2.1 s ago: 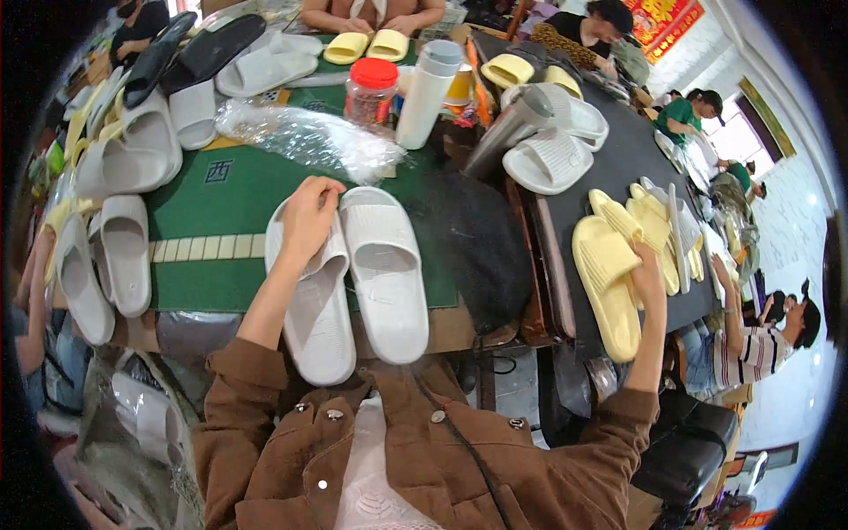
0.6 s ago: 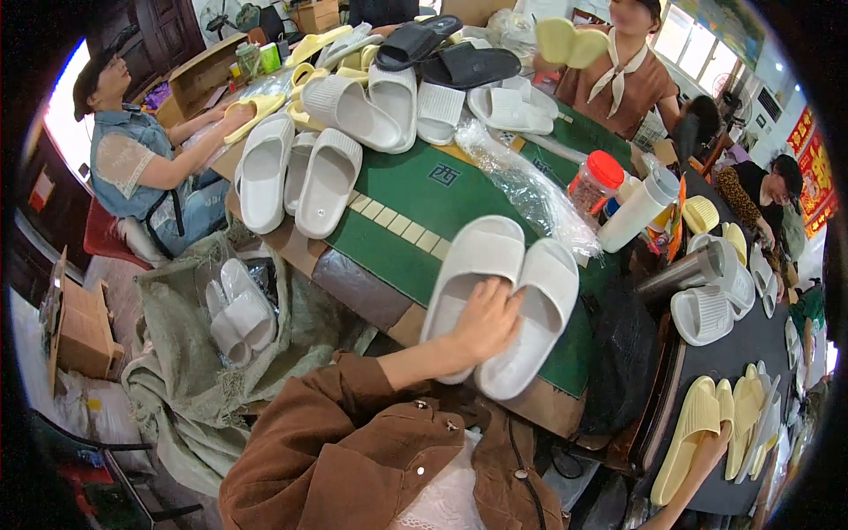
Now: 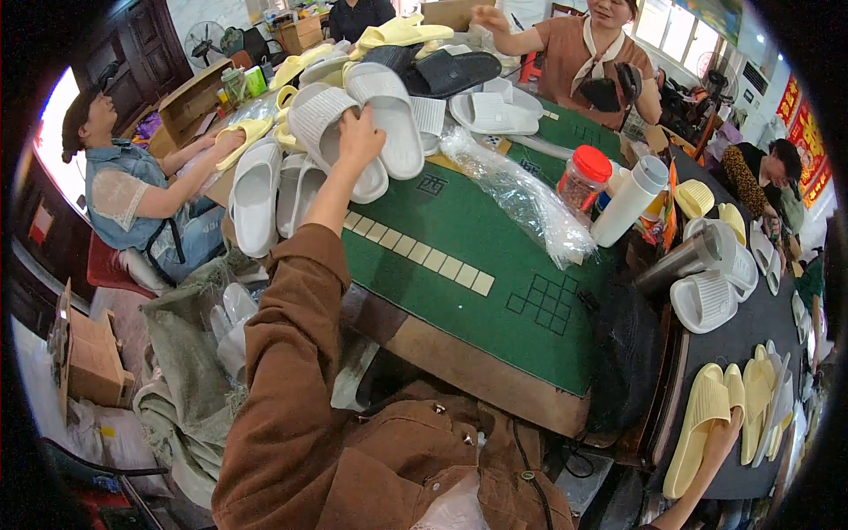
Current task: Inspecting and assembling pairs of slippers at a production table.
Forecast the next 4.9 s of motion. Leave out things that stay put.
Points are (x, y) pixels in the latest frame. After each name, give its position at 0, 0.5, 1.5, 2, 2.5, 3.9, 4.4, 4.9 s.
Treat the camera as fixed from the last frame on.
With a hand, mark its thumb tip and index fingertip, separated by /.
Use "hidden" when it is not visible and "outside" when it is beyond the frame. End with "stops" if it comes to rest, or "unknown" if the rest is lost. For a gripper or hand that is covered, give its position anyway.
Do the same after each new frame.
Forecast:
pair of yellow slippers: (708, 424) (713, 421) (513, 322) (506, 319) (511, 336) stops
left hand: (378, 132)/(367, 107) (395, 191)/(388, 161) (485, 312)/(485, 270) (495, 289)/(496, 260) (531, 374)/(559, 360) outside outside outside
right hand: (722, 417)/(731, 403) (726, 420)/(732, 406) (560, 316)/(553, 303) (566, 288)/(561, 282) (700, 248)/(669, 224) (570, 254)/(566, 248) stops

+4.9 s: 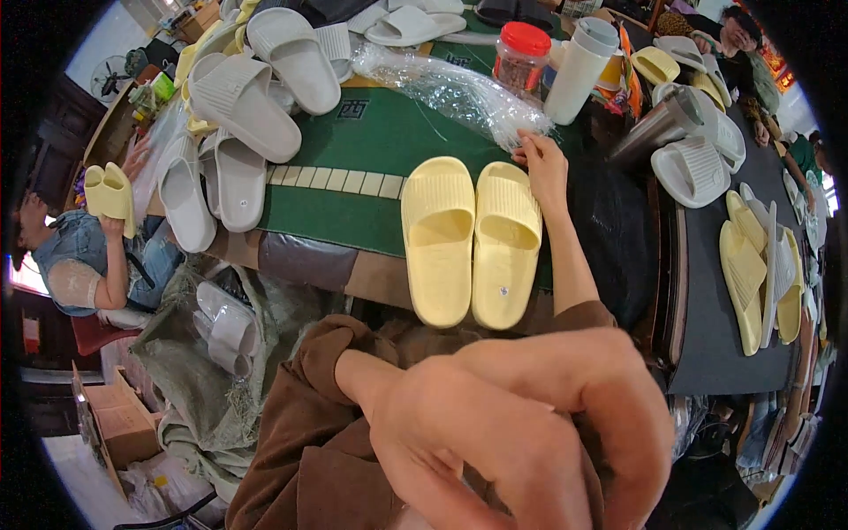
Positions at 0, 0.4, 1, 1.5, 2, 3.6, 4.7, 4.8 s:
thin clear plastic tie: hidden (522, 145) (527, 221) (593, 341) (479, 254) (484, 212) (454, 159) (459, 158)
left hand: outside (541, 416)/(541, 422) (493, 268)/(506, 207) (441, 270)/(452, 260) (428, 291)/(434, 244) (483, 227)/(458, 232) (492, 226)/(465, 223) (493, 223)/(467, 217)
right hand: (525, 138)/(520, 132) (528, 137)/(522, 130) (543, 227)/(518, 216) (703, 282)/(686, 244) (522, 266)/(517, 253) (506, 215)/(505, 209) (455, 159)/(450, 150) (458, 163)/(453, 160)

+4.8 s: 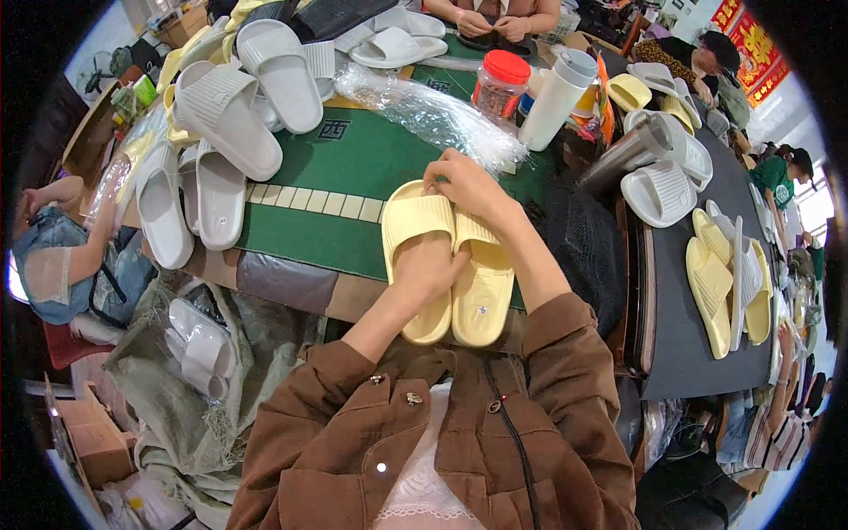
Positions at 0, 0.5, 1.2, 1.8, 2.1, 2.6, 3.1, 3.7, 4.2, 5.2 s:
thin clear plastic tie: (436, 183) (438, 181) (460, 169) (463, 170) (461, 167) (455, 164) (457, 168) (455, 170) (453, 172) hidden
left hand: (468, 246)/(442, 240) (466, 257)/(439, 241) (452, 174)/(456, 162) (459, 177)/(453, 174) (457, 176)/(454, 173) (449, 169)/(446, 164) (449, 172)/(447, 171) (453, 176)/(450, 169) (450, 176)/(447, 172) (437, 170)/(444, 161)
right hand: (435, 187)/(430, 184) (440, 179)/(436, 178) (466, 170)/(461, 174) (466, 172)/(467, 173) (468, 173)/(467, 170) (467, 172)/(460, 165) (469, 172)/(465, 167) (464, 172)/(459, 170) (460, 173)/(456, 172) (676, 265)/(664, 260)

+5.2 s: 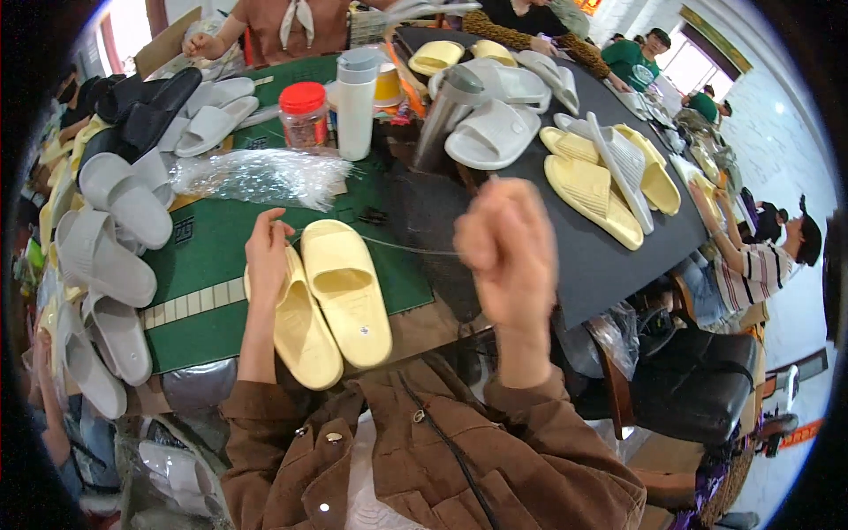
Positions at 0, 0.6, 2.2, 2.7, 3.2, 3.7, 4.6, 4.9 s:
pair of yellow slippers: (319, 302) (319, 302) (319, 302) (319, 301) (252, 313) (93, 353) (104, 357) (104, 357)
pair of light grey slippers: (619, 164) (617, 159) (580, 199) (576, 206) (576, 224) (549, 213) (293, 292) (297, 292)
left hand: (276, 225)/(280, 213) (285, 228)/(287, 219) (279, 265)/(284, 253) (346, 318)/(333, 283) (264, 313)/(252, 310) (94, 343)/(81, 341) (199, 304)/(170, 276) (284, 283)/(257, 247)
right hand: (500, 200)/(483, 202) (628, 170)/(638, 175) (618, 236)/(622, 199) (602, 188)/(595, 175) (602, 224)/(595, 202) (582, 216)/(580, 191) (344, 254)/(329, 229) (342, 96)/(325, 71)

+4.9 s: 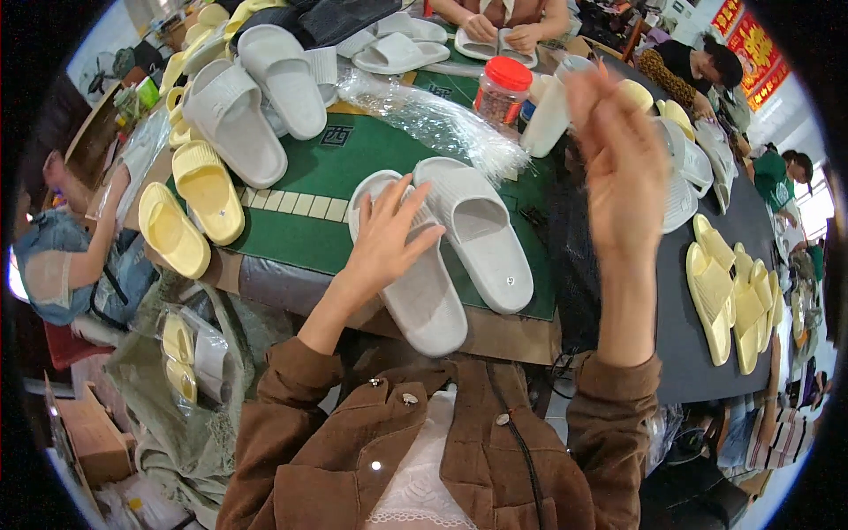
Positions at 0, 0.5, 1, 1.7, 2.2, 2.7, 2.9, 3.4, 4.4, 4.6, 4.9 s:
pair of light grey slippers: (444, 248) (448, 249) (461, 260) (463, 262) (463, 262) (463, 262) (463, 262) (455, 258) (455, 266) stops
thin clear plastic tie: hidden hidden hidden (516, 176) (489, 251) (461, 267) (459, 253) hidden hidden hidden hidden
left hand: (434, 233)/(422, 186) (449, 238)/(461, 195) (469, 238)/(487, 193) (433, 204)/(453, 184) (403, 270)/(386, 225) (431, 294)/(435, 287) (433, 295)/(432, 265) (484, 264)/(437, 226) (475, 284)/(439, 230) (479, 307)/(442, 226) (475, 303)/(442, 227)
right hand: (608, 108)/(596, 74) (536, 163)/(531, 150) (522, 178)/(512, 169) (554, 179)/(544, 174) (570, 230)/(569, 214) (501, 251)/(494, 246) (493, 240)/(488, 226) (470, 224)/(466, 206) (464, 232)/(468, 230) (463, 229)/(467, 221) (463, 228)/(468, 219)

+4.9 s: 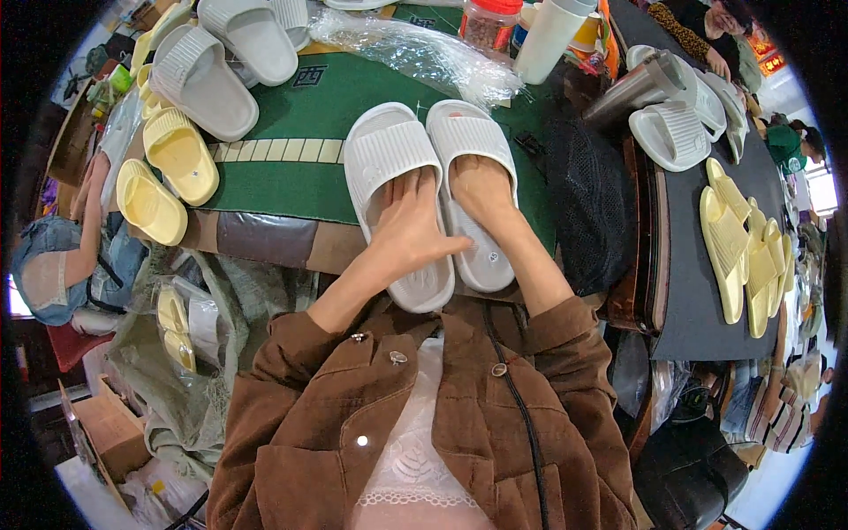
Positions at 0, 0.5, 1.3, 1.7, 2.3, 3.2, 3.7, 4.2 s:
pair of light grey slippers: (439, 201) (437, 200) (445, 201) (456, 210) stops
thin clear plastic tie: hidden hidden (439, 99) (443, 109) (450, 108) (457, 94) (458, 89) (449, 92)
left hand: (464, 241)/(423, 161) (455, 188)/(422, 174) (466, 190)/(431, 175) (478, 205)/(444, 193) (451, 184)/(444, 157) (450, 98)/(450, 101) (456, 99)/(458, 100) (456, 105)/(457, 97)
right hand: (447, 161)/(453, 152) (465, 181)/(461, 166) (515, 88)/(505, 85) (447, 106)/(460, 109) (456, 92)/(455, 95) (480, 93)/(469, 87) (466, 90)/(454, 77) (458, 93)/(440, 83)

